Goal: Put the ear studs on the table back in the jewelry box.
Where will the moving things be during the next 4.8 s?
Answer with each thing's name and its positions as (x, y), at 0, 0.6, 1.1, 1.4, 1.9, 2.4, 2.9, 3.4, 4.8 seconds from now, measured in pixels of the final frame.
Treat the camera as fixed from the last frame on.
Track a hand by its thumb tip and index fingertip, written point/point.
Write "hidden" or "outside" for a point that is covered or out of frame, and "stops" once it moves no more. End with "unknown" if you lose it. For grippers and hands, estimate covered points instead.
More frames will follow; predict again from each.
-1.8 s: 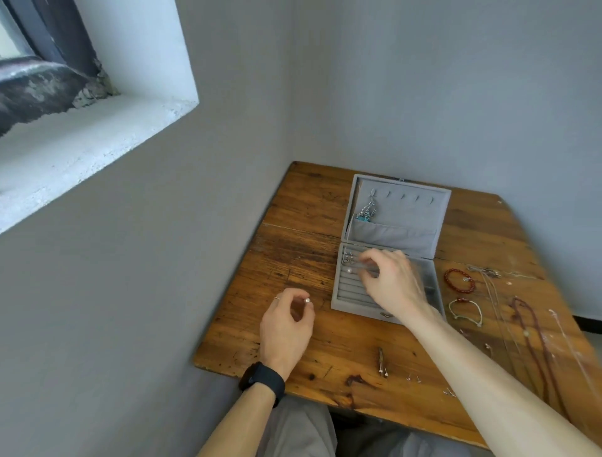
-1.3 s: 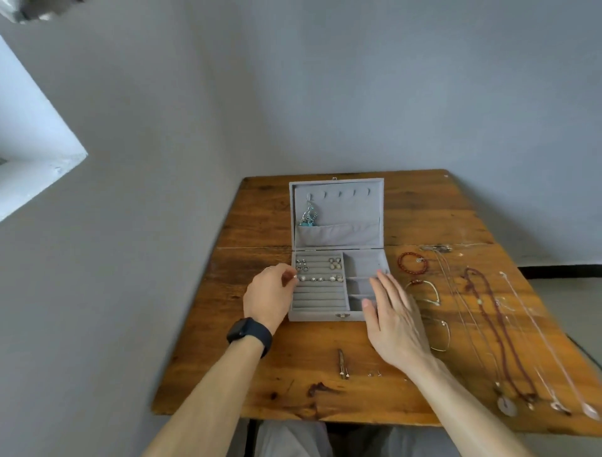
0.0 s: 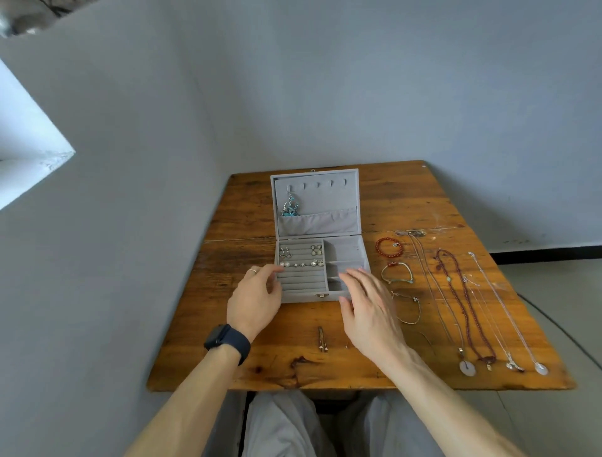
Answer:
small silver ear stud: (326, 350) (323, 346) (362, 353) (358, 357) (358, 328) (293, 274) (282, 282) stops
small silver ear stud: (321, 349) (321, 349) (321, 349) (323, 346) (269, 310) hidden hidden hidden (280, 284)
left hand: (277, 279)/(283, 266) (307, 350)/(296, 321) (313, 350)/(308, 333) (319, 343)/(322, 337) (267, 313)/(270, 310) (245, 312)/(248, 312) (243, 312)/(245, 306) (244, 309)/(246, 307) (276, 290)/(279, 279)
right hand: (344, 297)/(342, 274) (328, 352)/(329, 346) (365, 359)/(362, 356) (361, 364)/(359, 361) (363, 337)/(358, 328) (295, 274)/(291, 275) (285, 276)/(282, 279) (301, 275)/(301, 267) (361, 266)/(358, 251)

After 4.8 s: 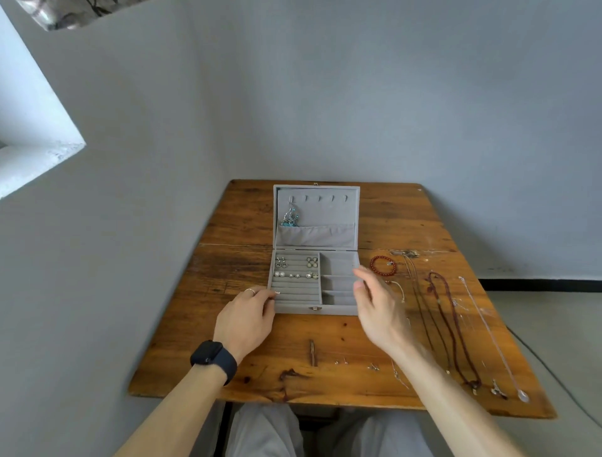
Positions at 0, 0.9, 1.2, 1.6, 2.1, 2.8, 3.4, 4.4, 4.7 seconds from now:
tiny sparkly ear stud: (377, 368) (385, 364) (407, 375) (407, 376) (404, 375) (320, 288) (313, 290) hidden hidden
tiny sparkly ear stud: (370, 367) (370, 367) (370, 367) (373, 359) (333, 332) hidden hidden (300, 288) (308, 294)
left hand: (271, 299)/(274, 288) (326, 354)/(321, 321) (326, 350)/(324, 322) (374, 362)/(375, 347) (332, 336)/(333, 335) (256, 332)/(257, 335) (255, 331)/(256, 333) (298, 286)/(299, 287) (307, 288)/(308, 291)
right hand: (357, 282)/(355, 267) (388, 372)/(387, 368) (415, 379)/(411, 373) (411, 378)/(410, 378) (405, 377)/(406, 378) (321, 291)/(319, 293) (318, 288)/(315, 287) (357, 353)/(353, 347) (358, 358)/(353, 356)

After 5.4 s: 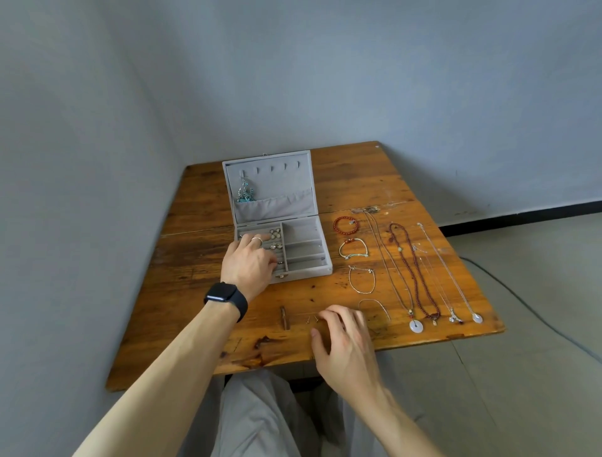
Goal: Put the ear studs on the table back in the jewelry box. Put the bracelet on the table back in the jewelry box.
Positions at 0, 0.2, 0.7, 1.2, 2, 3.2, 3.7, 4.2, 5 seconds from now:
tiny sparkly ear stud: (275, 265) (271, 266) (261, 271) (251, 275) stops
pair of thin silver earrings: (312, 319) (312, 319) (312, 319) (303, 319) (266, 325) stops
red bead bracelet: (347, 225) (347, 225) (347, 225) (347, 225) (347, 225) (322, 220) (285, 242) stops
white bracelet with red cord: (354, 248) (354, 248) (354, 248) (354, 248) (354, 248) (347, 252) (347, 252) (346, 253) (281, 239)
left hand: (275, 258)/(278, 259) (273, 265)/(278, 263) (264, 279)/(260, 276) (234, 282)/(234, 279) (241, 288)/(241, 280) (313, 205)/(314, 206) (274, 231)/(275, 232) (281, 231)/(275, 224) (258, 285)/(206, 241)
right hand: (315, 332)/(321, 318) (316, 332)/(320, 317) (313, 330)/(318, 313) (310, 329)/(306, 318) (267, 330)/(264, 317) (359, 241)/(349, 235) (360, 243)/(350, 235) (358, 241)/(349, 234) (289, 238)/(289, 236)

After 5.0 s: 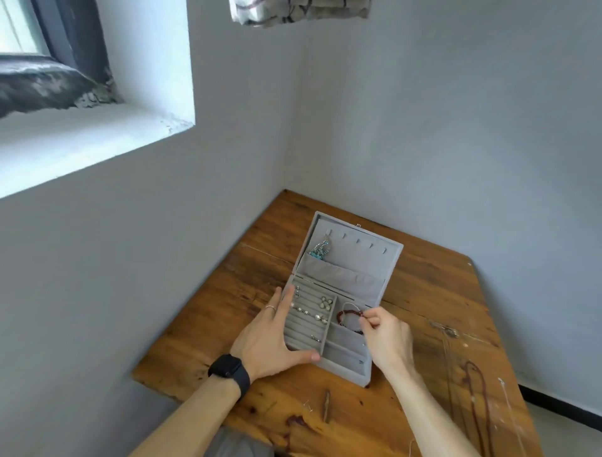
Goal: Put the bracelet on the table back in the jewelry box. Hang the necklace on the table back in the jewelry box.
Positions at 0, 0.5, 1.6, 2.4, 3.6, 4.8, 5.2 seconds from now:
thin silver bangle: hidden hidden (422, 411) (394, 344) (343, 335) (348, 342) (348, 342)
left hand: (320, 357)/(290, 281) (320, 360)/(291, 283) (388, 398)/(386, 348) (295, 327)/(289, 292) (283, 334)/(278, 301) (333, 377)/(326, 327) outside/(403, 419)
right hand: (362, 319)/(362, 316) (361, 321)/(359, 313) (437, 415)/(440, 416) (405, 338)/(397, 330) (358, 339)/(352, 333) outside outside

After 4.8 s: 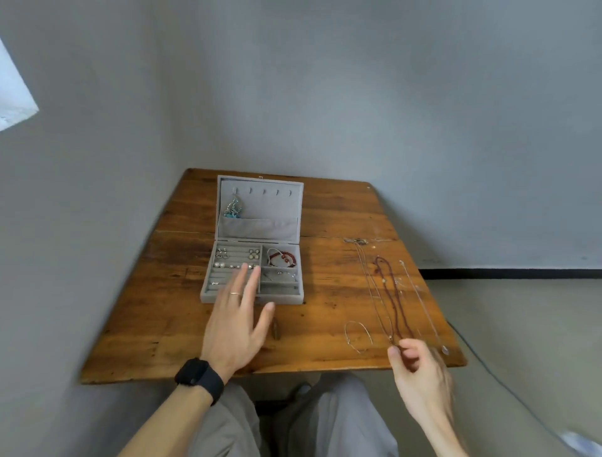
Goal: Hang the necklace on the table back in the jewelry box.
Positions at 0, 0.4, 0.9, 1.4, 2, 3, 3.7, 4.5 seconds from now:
cord necklace with white disc pendant: (374, 292) (374, 292) (381, 284) (396, 301) (294, 256) (214, 192) (252, 178) (255, 203)
left hand: (269, 300)/(253, 266) (344, 345)/(334, 311) (376, 303)/(374, 332) (394, 245)/(399, 250) (247, 198)/(250, 209) (158, 137)/(166, 146) (262, 137)/(259, 142) (232, 225)/(239, 220)
right hand: (393, 350)/(398, 346) (390, 349)/(398, 351) (394, 330)/(398, 331) (408, 361)/(413, 364) (354, 310)/(358, 313) (262, 212)/(257, 214) (260, 157)/(258, 161) (269, 211)/(266, 212)

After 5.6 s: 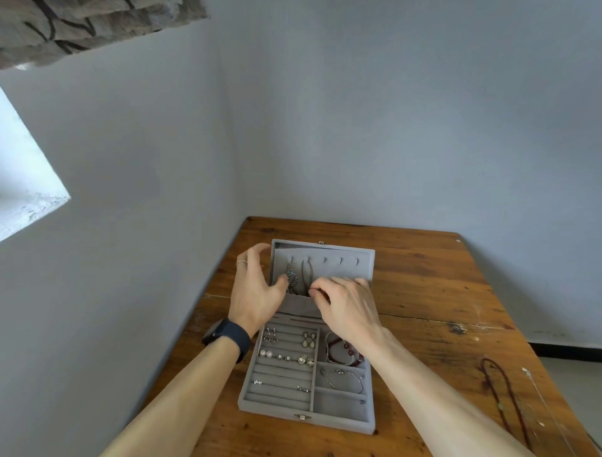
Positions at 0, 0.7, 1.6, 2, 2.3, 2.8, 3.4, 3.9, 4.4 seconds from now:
dark red beaded necklace: (505, 400) (505, 400) (505, 400) (505, 400) (505, 400) (505, 400) (500, 404) (420, 357) (352, 347)
left hand: (286, 275)/(270, 247) (280, 272)/(272, 259) (279, 391)/(266, 349) (268, 443)/(248, 391) (267, 444)/(248, 392) (266, 445)/(249, 393) (267, 443)/(249, 391) (472, 388)/(440, 317) (394, 413)/(375, 438)
right hand: (315, 288)/(314, 289) (312, 287)/(314, 286) (403, 444)/(394, 416) outside outside outside outside (514, 363)/(510, 370) (455, 355)/(451, 373)

